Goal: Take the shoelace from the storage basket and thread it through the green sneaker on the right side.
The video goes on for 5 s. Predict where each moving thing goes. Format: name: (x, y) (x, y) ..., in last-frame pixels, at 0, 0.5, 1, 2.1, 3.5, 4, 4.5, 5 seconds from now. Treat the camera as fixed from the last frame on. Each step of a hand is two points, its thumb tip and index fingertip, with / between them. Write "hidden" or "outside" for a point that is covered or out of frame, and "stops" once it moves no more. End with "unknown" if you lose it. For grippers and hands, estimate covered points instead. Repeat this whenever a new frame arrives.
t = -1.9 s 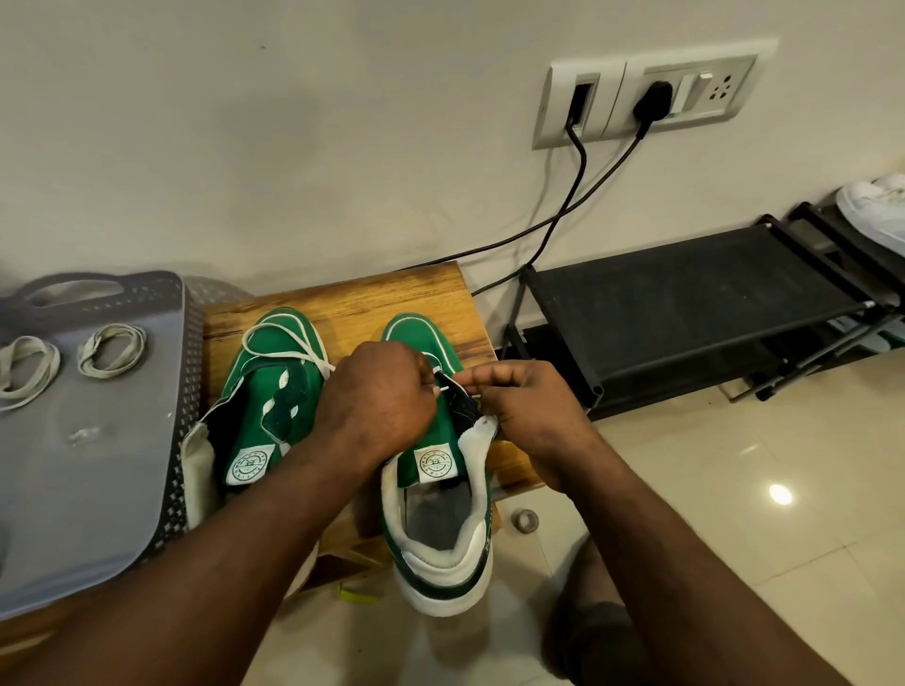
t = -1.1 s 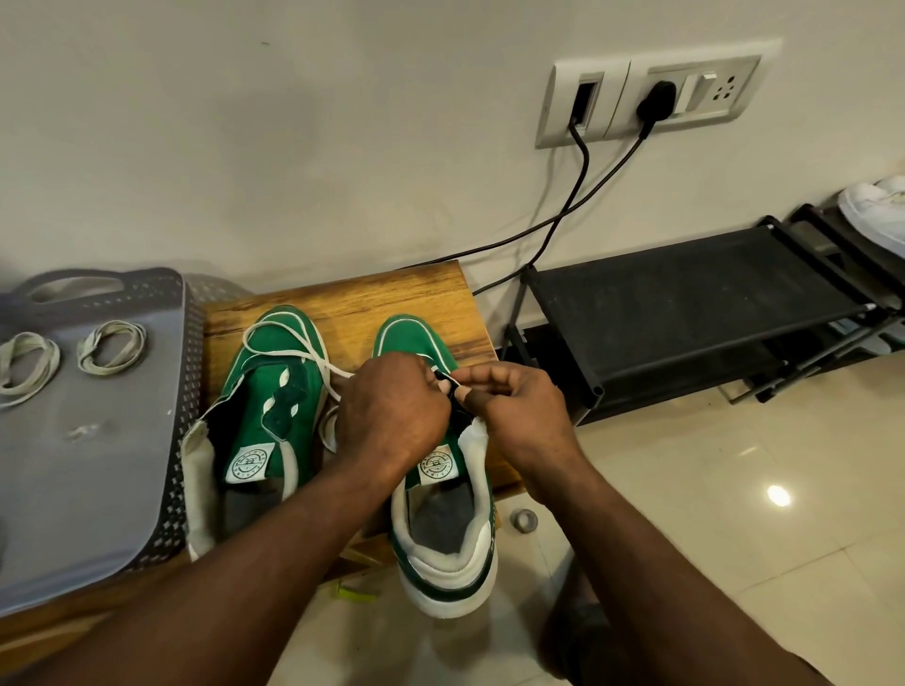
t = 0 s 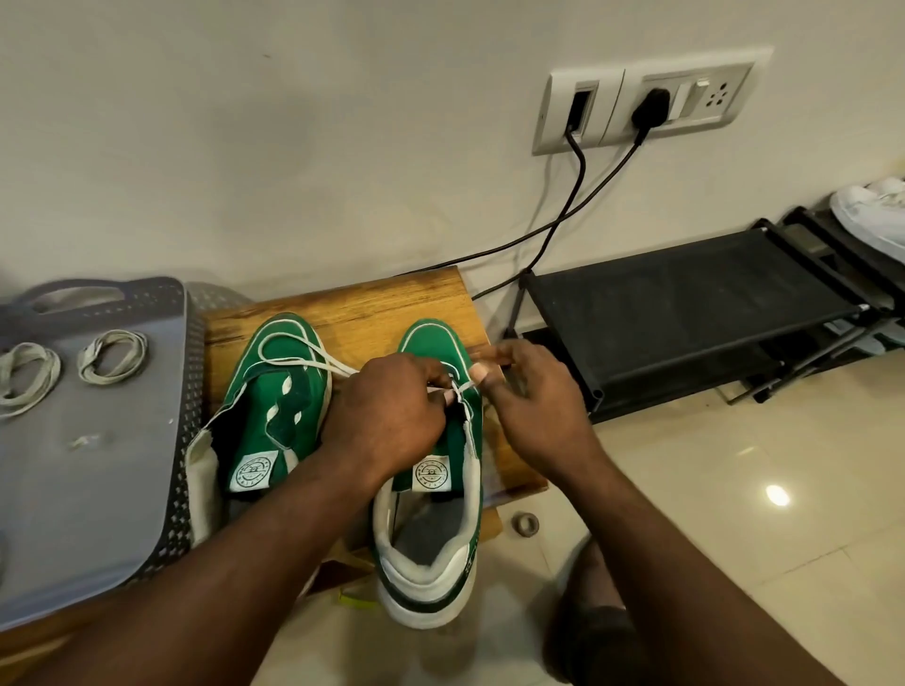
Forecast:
white shoelace: (458, 389) (473, 381) (494, 389) (469, 387) (443, 386) (469, 380) (494, 345) (492, 334)
left hand: (446, 385)/(450, 379) (442, 387)/(444, 392) (441, 384)/(437, 401) (447, 375)/(447, 387) (433, 387)/(401, 397) (433, 372)/(434, 366) (475, 343)/(486, 358) (461, 342)/(463, 350)
right hand: (473, 368)/(480, 359) (506, 376)/(516, 357) (562, 386)/(575, 389) (508, 389)/(512, 404) (459, 378)/(483, 399) (498, 342)/(485, 351) (528, 322)/(515, 313) (548, 321)/(534, 308)

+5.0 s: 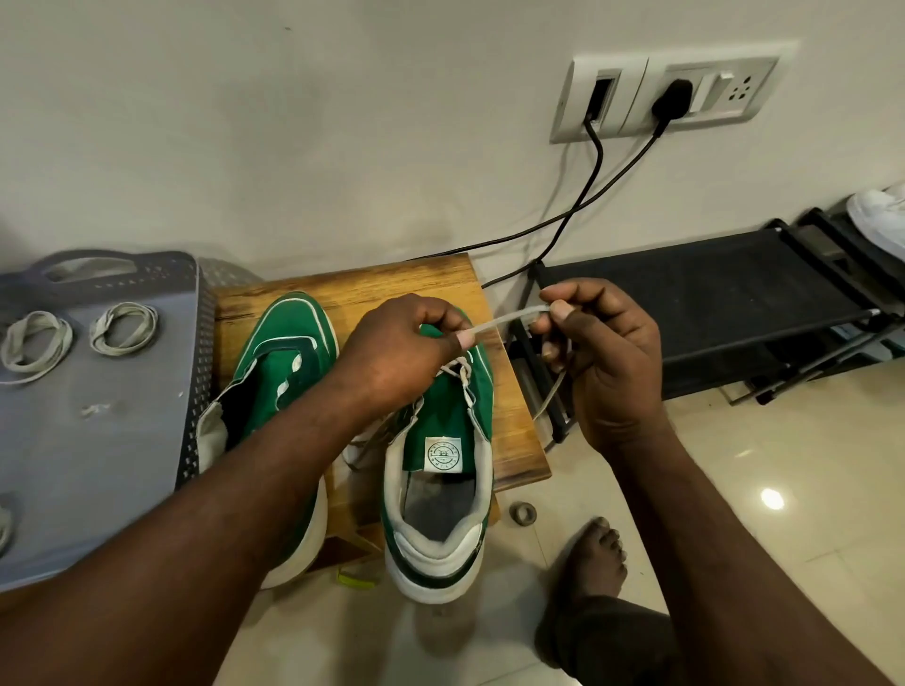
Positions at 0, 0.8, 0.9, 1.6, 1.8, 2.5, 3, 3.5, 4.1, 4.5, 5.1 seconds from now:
white shoelace: (505, 320) (500, 327) (499, 330) (455, 309) (465, 330) (460, 333) (446, 331) (447, 319) (429, 356) (428, 359) (414, 352)
left hand: (473, 326)/(474, 334) (486, 316)/(492, 316) (488, 331)/(499, 327) (410, 288)/(413, 290) (436, 316)/(447, 276) (445, 330)/(447, 327) (397, 329)/(407, 268) (424, 304)/(423, 296) (413, 406)/(417, 378) (405, 400)/(407, 386) (387, 397)/(401, 389)
right hand: (561, 308)/(548, 295) (527, 325)/(513, 315) (523, 328)/(508, 316) (520, 329)/(505, 320) (511, 332)/(498, 324) (505, 337)/(491, 331) (504, 340)/(495, 331) (499, 342)/(492, 334) (453, 351)/(440, 344) (458, 336)/(447, 312) (416, 401)/(432, 388)

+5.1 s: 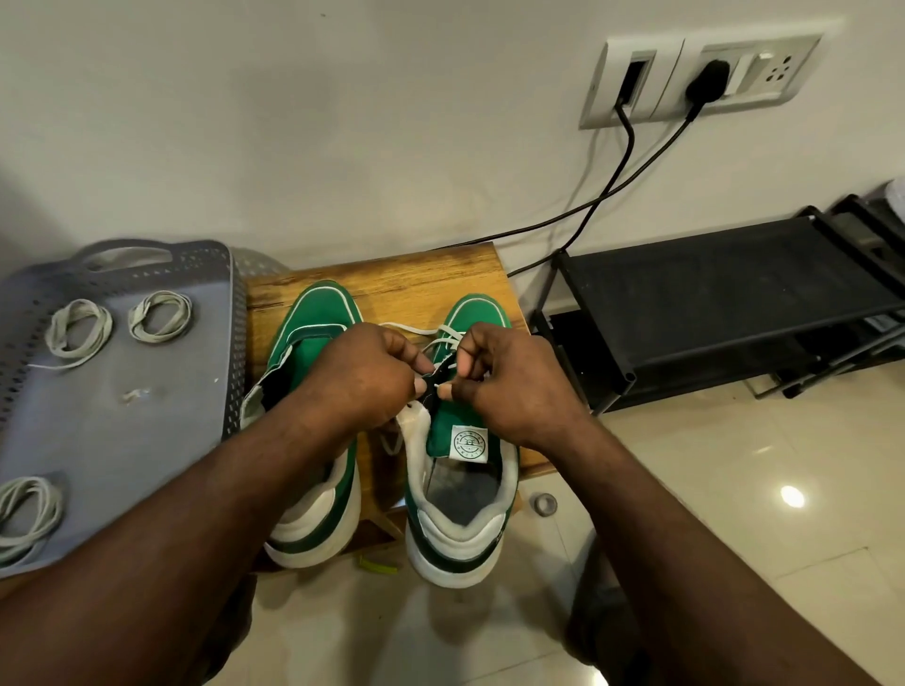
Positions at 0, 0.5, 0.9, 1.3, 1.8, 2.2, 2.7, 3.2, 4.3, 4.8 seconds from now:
green and white sneaker: (467, 441) (467, 439) (468, 437) (472, 438) (468, 436) (473, 435) (471, 434) (467, 433) (466, 428) (467, 416)
white shoelace: (445, 339) (451, 337) (450, 337) (449, 340) (454, 337) (452, 338) (448, 339) (429, 347) (457, 339) (447, 347)
left hand: (419, 384)/(433, 375) (439, 386)/(445, 369) (440, 360)/(438, 366) (427, 365)/(440, 365) (423, 369)/(436, 368) (423, 376)/(437, 372) (428, 367)/(434, 372) (354, 339)/(349, 339) (437, 363)/(414, 375) (356, 206)/(345, 242)
right hand: (447, 388)/(464, 375) (447, 381)/(477, 379) (448, 387)/(467, 375) (449, 389)/(468, 384) (452, 382)/(479, 381) (452, 388)/(470, 377) (451, 386)/(477, 376) (449, 400)/(451, 375) (470, 354)/(486, 313) (468, 370)/(479, 313)

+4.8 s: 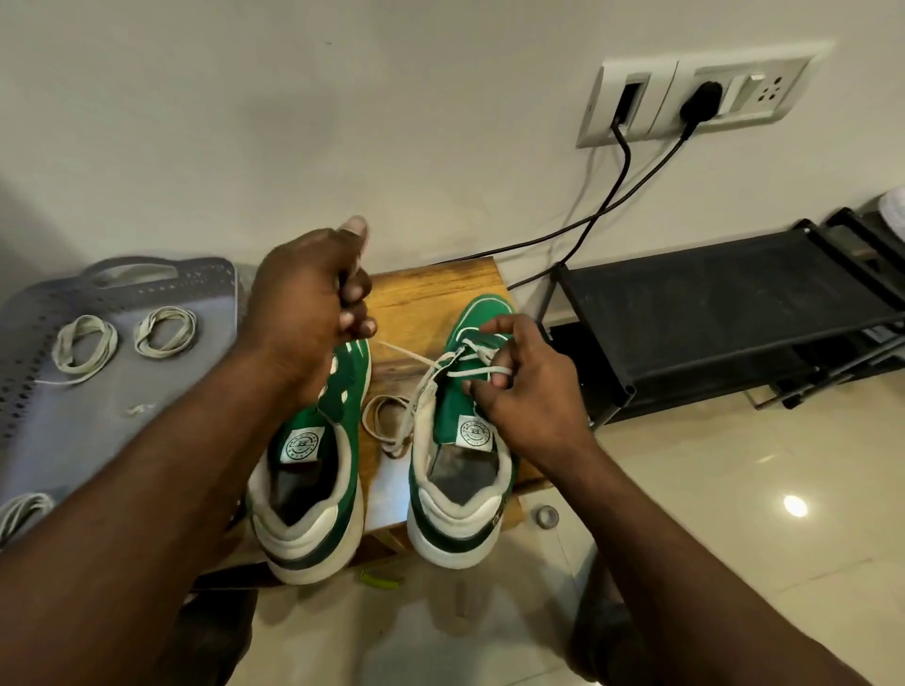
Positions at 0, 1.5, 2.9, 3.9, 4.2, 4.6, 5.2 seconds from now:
white shoelace: (450, 364) (459, 366) (444, 355) (504, 338) (516, 346) (483, 356) (491, 336)
left hand: (362, 227)/(351, 263) (447, 380)/(437, 379) (452, 273)/(481, 269) (473, 344)/(480, 366) (485, 341)/(485, 362) (481, 346)/(482, 362) (483, 331)/(484, 321)
right hand: (470, 385)/(481, 329) (485, 393)/(485, 345) (463, 352)/(479, 331) (527, 332)/(497, 339) (586, 356)/(571, 346) (493, 343)/(482, 377) (522, 322)/(508, 352)

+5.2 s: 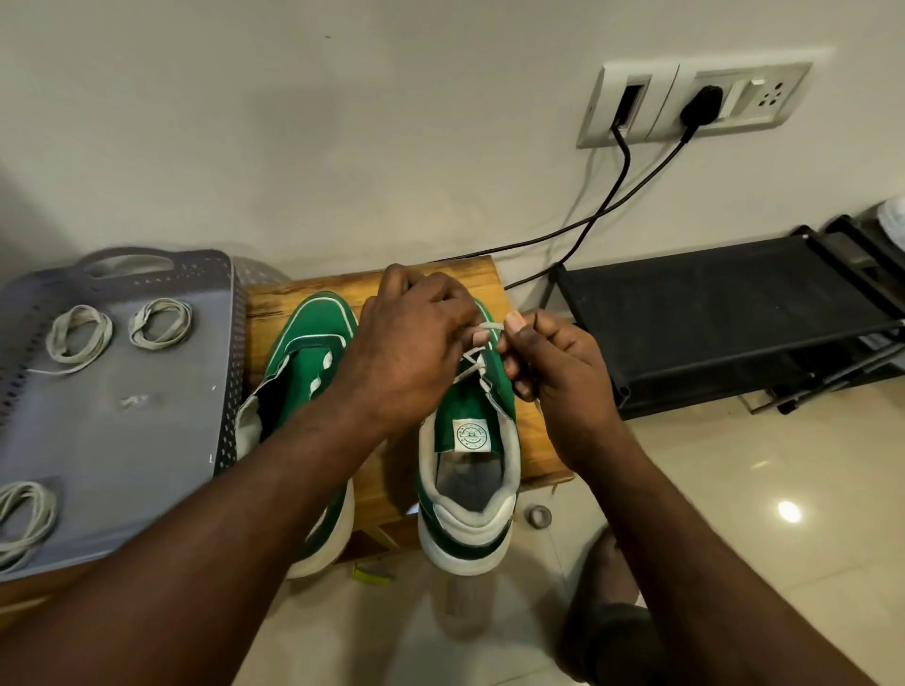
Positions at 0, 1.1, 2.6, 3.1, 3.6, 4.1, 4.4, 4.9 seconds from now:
white shoelace: (485, 334) (458, 345) (478, 364) (476, 364) (479, 370) (497, 383) (473, 376) (468, 377)
left hand: (477, 328)/(478, 319) (422, 335)/(424, 305) (473, 373)/(475, 377) (470, 387)/(476, 398) (479, 383)/(474, 400) (481, 386)/(477, 395) (481, 384)/(475, 395) (471, 380)/(474, 380)
right hand: (515, 321)/(501, 350) (511, 337)/(494, 363) (516, 398)/(504, 390) (512, 390)/(499, 388) (505, 386)/(495, 387) (561, 352)/(567, 343) (497, 372)/(504, 387) (484, 367)/(492, 381)

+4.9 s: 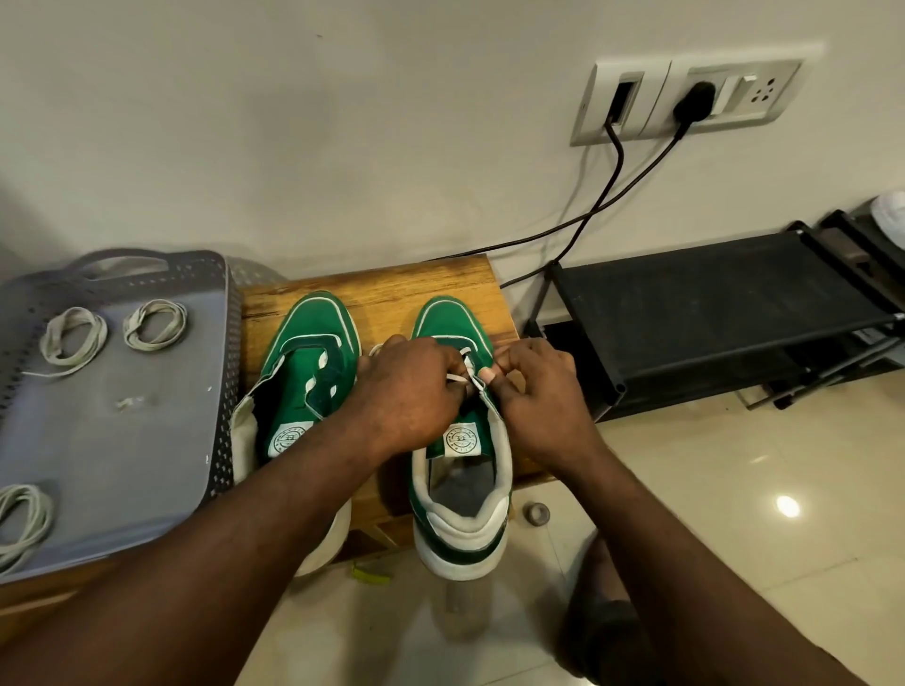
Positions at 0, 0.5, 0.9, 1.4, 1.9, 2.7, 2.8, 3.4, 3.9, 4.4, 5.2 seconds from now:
white shoelace: (464, 375) (466, 378) (494, 388) (460, 368) (463, 366) (462, 362) (462, 359) (511, 326) (492, 313) (498, 294) (443, 363)
left hand: (467, 379)/(470, 378) (469, 384)/(469, 372) (465, 382)/(470, 371) (455, 375)/(422, 398) (434, 377)/(422, 392) (443, 363)/(426, 378) (450, 337)/(432, 342) (500, 316)/(503, 338) (451, 277)/(461, 288) (492, 311)/(505, 296) (443, 363)/(434, 370)
right hand: (480, 365)/(488, 379) (494, 367)/(497, 368) (550, 401)/(568, 396) (481, 375)/(495, 389) (493, 368)/(511, 389) (512, 349)/(501, 346) (524, 335)/(511, 330) (539, 324)/(526, 312) (557, 315)/(545, 307) (490, 355)/(483, 352) (460, 392)/(446, 356)

